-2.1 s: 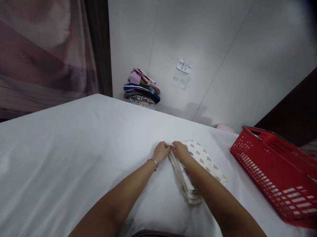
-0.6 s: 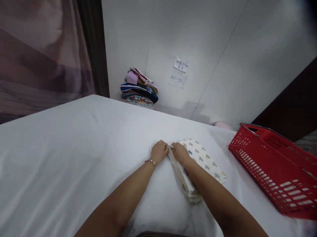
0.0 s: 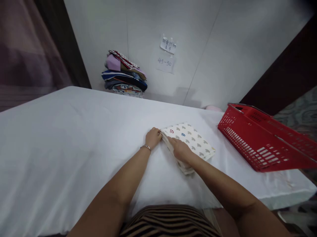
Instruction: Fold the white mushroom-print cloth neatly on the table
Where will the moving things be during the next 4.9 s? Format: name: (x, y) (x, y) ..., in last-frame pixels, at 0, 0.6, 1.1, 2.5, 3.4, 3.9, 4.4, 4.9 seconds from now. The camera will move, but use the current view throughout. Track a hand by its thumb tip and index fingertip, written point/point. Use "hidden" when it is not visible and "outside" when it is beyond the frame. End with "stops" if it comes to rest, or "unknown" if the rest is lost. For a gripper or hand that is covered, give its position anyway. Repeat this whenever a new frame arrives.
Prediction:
white mushroom-print cloth: (188, 143) (187, 142) (189, 143) (186, 147) (182, 147) (183, 146) (187, 144) (187, 145)
left hand: (160, 133)/(160, 133) (160, 133)/(160, 133) (166, 133)/(168, 129) (183, 152)/(185, 145) (174, 132)/(171, 126) (175, 133)/(172, 127) (171, 131)/(162, 125) unknown
right hand: (176, 148)/(168, 137) (188, 165)/(181, 157) (188, 168)/(181, 158) (179, 129)/(181, 124) (182, 125)/(185, 121) (185, 128)/(187, 124) (201, 140)/(201, 140) (203, 140)/(201, 143)

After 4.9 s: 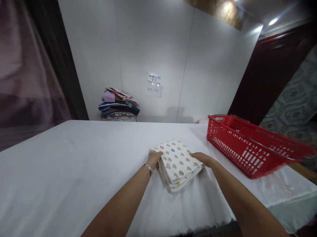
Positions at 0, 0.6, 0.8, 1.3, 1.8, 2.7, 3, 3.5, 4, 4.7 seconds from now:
white mushroom-print cloth: (177, 162) (153, 161) (154, 161) (152, 159) stops
right hand: (190, 154)/(190, 158) (168, 164)/(175, 159) (170, 166)/(175, 161) (154, 174)/(151, 170) (137, 171)/(138, 172) (139, 170)/(139, 173) (140, 172)/(140, 173) (142, 173)/(141, 175) (144, 174)/(140, 175) (144, 174)/(140, 172)

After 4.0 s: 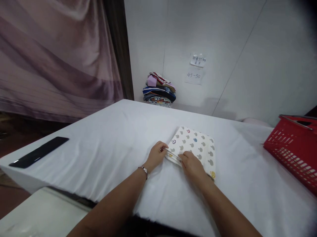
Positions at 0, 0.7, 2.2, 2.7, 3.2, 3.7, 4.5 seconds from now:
left hand: (165, 151)/(168, 149) (171, 153)/(175, 151) (172, 158)/(178, 153) (173, 156)/(178, 155) (174, 158)/(178, 155) (174, 158)/(178, 155) (171, 154)/(176, 154)

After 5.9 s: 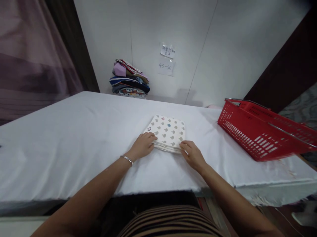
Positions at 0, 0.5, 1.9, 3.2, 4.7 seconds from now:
right hand: (183, 149)/(179, 146) (182, 148)/(178, 147) (175, 147)/(172, 147) (173, 148)/(169, 147) (172, 150)/(169, 148)

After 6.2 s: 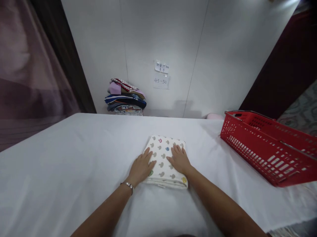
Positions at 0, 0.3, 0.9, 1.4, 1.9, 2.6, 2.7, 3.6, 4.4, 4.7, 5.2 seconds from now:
white mushroom-print cloth: (165, 160) (165, 160) (179, 159) (182, 161) stops
left hand: (154, 161)/(154, 152) (153, 161)/(154, 153) (167, 177)/(164, 164) (172, 190)/(172, 182) (175, 196)/(174, 196) (175, 198)/(177, 196) (175, 200)/(178, 198) (169, 191)/(170, 188) (173, 188)/(170, 194) (175, 188)/(171, 193) (169, 187)/(170, 186)
right hand: (168, 156)/(171, 147) (175, 153)/(178, 146) (191, 151)/(194, 143) (162, 150)/(161, 142) (154, 147)/(154, 144) (155, 162)/(154, 151) (156, 162)/(155, 152) (173, 192)/(167, 177) (177, 184)/(171, 176) (179, 191)/(171, 175) (184, 178)/(176, 170)

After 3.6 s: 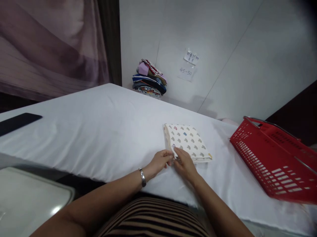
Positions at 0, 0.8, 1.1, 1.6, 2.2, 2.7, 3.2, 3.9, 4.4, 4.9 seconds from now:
left hand: (173, 157)/(174, 156) (176, 157)/(173, 160) (178, 156)/(174, 159) (173, 156)/(173, 156) (174, 148)/(175, 152) (173, 144)/(174, 139) (178, 141)/(179, 138) (174, 130)/(173, 125) (180, 140)/(179, 135) (180, 140)/(179, 134)
right hand: (175, 160)/(173, 149) (180, 155)/(176, 149) (180, 161)/(177, 148) (187, 154)/(182, 146) (183, 158)/(175, 152) (182, 160)/(175, 153) (180, 164)/(175, 156) (182, 166)/(176, 154) (190, 150)/(186, 142) (193, 140)/(194, 135)

